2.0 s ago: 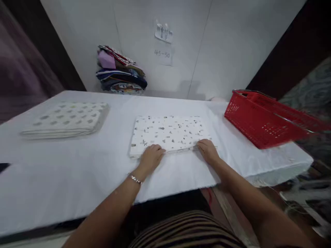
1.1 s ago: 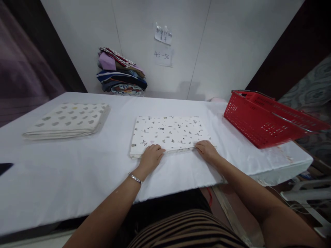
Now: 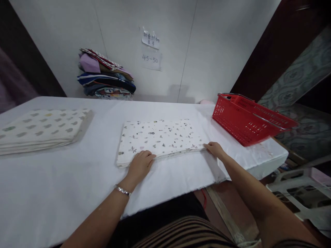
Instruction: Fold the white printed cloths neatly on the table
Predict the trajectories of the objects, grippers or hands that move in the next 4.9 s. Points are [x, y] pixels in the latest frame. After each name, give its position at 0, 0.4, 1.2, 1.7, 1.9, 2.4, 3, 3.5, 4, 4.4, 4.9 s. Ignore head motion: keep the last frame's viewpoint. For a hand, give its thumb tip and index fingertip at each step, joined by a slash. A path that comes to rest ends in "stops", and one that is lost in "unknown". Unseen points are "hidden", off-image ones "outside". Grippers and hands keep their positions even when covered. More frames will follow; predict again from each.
white cloth with small mixed prints: [160, 138] [159, 138] [167, 139] [167, 140] [165, 136] stops
left hand: [153, 159]/[156, 158] [153, 159]/[156, 158] [152, 162]/[152, 163] [154, 164]/[152, 164] [147, 160]/[147, 162] [137, 159]/[139, 162] [123, 137]/[123, 136] [128, 126]/[125, 127] [126, 124]/[125, 128] [129, 128]/[122, 129] [131, 135]/[120, 134]
right hand: [204, 145]/[207, 150] [203, 143]/[206, 148] [204, 144]/[207, 148] [202, 146]/[204, 147] [190, 145]/[189, 139] [190, 145]/[188, 141] [146, 148]/[145, 140] [141, 152]/[140, 145] [141, 151]/[139, 143] stops

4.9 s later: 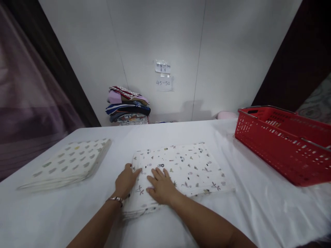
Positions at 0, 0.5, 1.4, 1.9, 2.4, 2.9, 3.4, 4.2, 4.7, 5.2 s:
white cloth with small mixed prints: [175, 172] [175, 172] [175, 172] [175, 172] [175, 172] [175, 172] [175, 172] [169, 176] [169, 174] [172, 175]
left hand: [140, 167]/[130, 165] [147, 174]/[146, 166] [149, 173]/[146, 165] [149, 174]/[147, 165] [149, 173]/[147, 165] [149, 173]/[147, 165] [149, 173]/[147, 165] [148, 173]/[147, 166] [149, 173]/[147, 166] [151, 180]/[150, 176]
right hand: [148, 190]/[148, 177] [147, 190]/[148, 176] [193, 149]/[197, 144] [175, 152]/[178, 145] [162, 156]/[165, 148] [151, 166]/[154, 156] [209, 174]/[210, 166] [219, 175]/[225, 179] [222, 174]/[226, 176] [225, 176]/[227, 173]

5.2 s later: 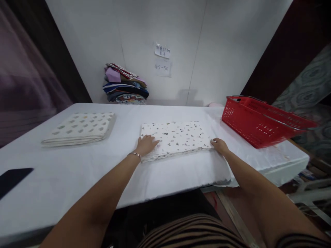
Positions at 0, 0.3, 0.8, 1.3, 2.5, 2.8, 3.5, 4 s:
left hand: [158, 141]/[155, 140] [169, 154]/[168, 150] [170, 157]/[171, 153] [169, 155]/[170, 153] [172, 154]/[172, 154] [171, 152]/[171, 153] [171, 150]/[170, 153] [172, 156]/[173, 149]
right hand: [211, 142]/[212, 141] [203, 144]/[200, 142] [197, 150]/[194, 148] [192, 150]/[189, 149] [193, 151]/[188, 149] [193, 152]/[188, 149] [187, 152]/[184, 148] [187, 151]/[184, 149]

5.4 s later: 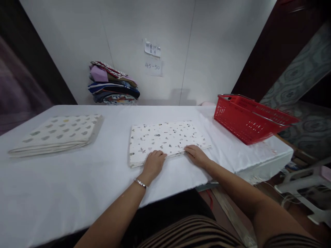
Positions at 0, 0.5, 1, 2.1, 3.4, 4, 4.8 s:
white cloth with small mixed prints: [165, 139] [165, 140] [164, 140] [172, 139] stops
left hand: [163, 158]/[167, 157] [163, 158]/[167, 158] [163, 159]/[167, 157] [160, 165]/[163, 163] [134, 170]/[132, 173] [132, 171]/[132, 174] [131, 171]/[132, 175]
right hand: [188, 154]/[183, 149] [210, 143]/[207, 143] [206, 142]/[207, 143] [181, 150]/[179, 144] [136, 163]/[136, 167] [135, 167]/[136, 167] [137, 164]/[137, 168]

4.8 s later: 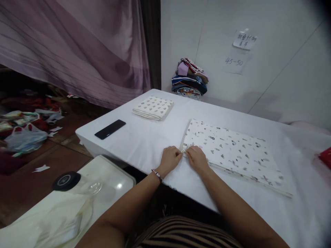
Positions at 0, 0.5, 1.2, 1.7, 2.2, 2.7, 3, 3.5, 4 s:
left hand: [181, 154]/[180, 157] [180, 154]/[180, 157] [179, 151]/[179, 155] [179, 149]/[180, 151] [184, 150]/[182, 151] [184, 151]/[181, 146] stops
right hand: [187, 152]/[185, 154] [185, 155]/[185, 154] [184, 155]/[185, 155] [188, 152]/[188, 153] [188, 151]/[188, 152] [187, 153]/[186, 153] [187, 153]/[186, 154] [188, 157]/[184, 153] [220, 172]/[214, 164]

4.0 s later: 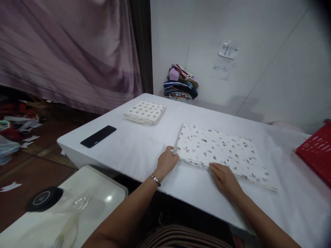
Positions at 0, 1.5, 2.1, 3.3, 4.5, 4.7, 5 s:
white cloth with small mixed prints: [218, 150] [215, 145] stops
right hand: [213, 173]/[207, 165] [179, 134]/[181, 129] [191, 170]/[192, 155] [237, 176]/[238, 165] [206, 142]/[208, 138] [207, 138]/[209, 133] [207, 136]/[209, 133]

